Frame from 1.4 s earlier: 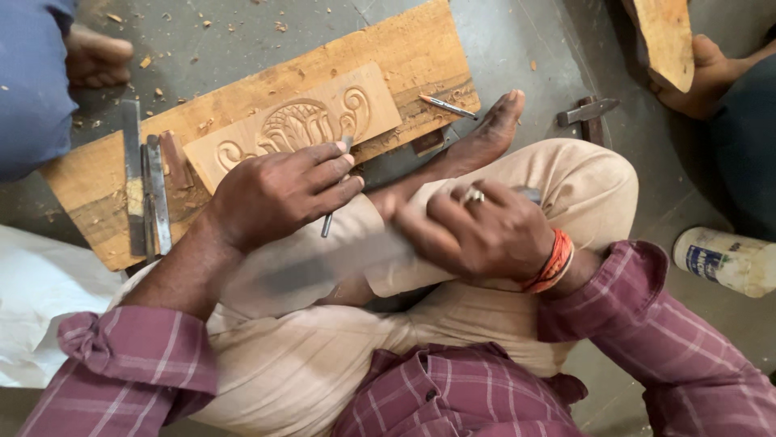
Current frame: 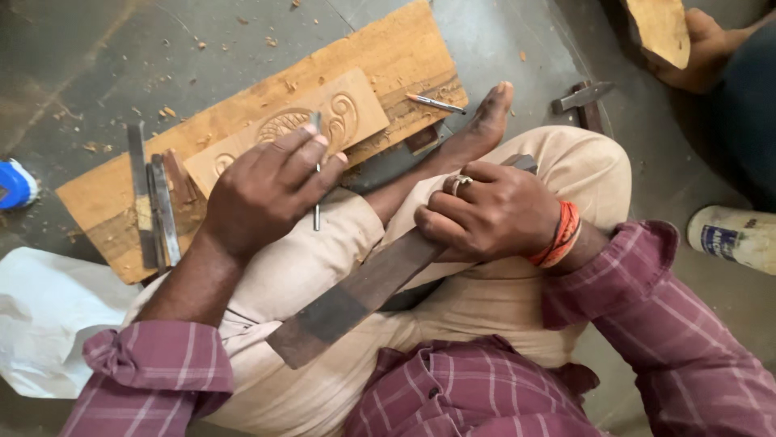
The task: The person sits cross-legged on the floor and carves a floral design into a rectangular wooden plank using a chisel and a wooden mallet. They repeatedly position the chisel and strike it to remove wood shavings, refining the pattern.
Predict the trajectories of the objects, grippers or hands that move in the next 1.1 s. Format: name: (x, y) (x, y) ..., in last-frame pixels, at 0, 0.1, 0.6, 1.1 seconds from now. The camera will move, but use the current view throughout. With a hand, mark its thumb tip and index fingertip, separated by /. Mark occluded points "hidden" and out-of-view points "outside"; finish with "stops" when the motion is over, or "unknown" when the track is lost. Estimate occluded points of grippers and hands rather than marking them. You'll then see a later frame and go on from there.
thin metal carving chisel: (316, 171) (335, 183) (341, 182) (261, 142)
flat dark wooden mallet: (403, 257) (403, 253) (402, 237) (388, 184)
left hand: (326, 171)/(343, 154) (335, 181)/(349, 166) (341, 182)/(358, 168) (285, 137)/(280, 128)
right hand: (434, 220)/(437, 209) (436, 219)/(434, 210) (432, 217)/(436, 193) (423, 189)/(450, 165)

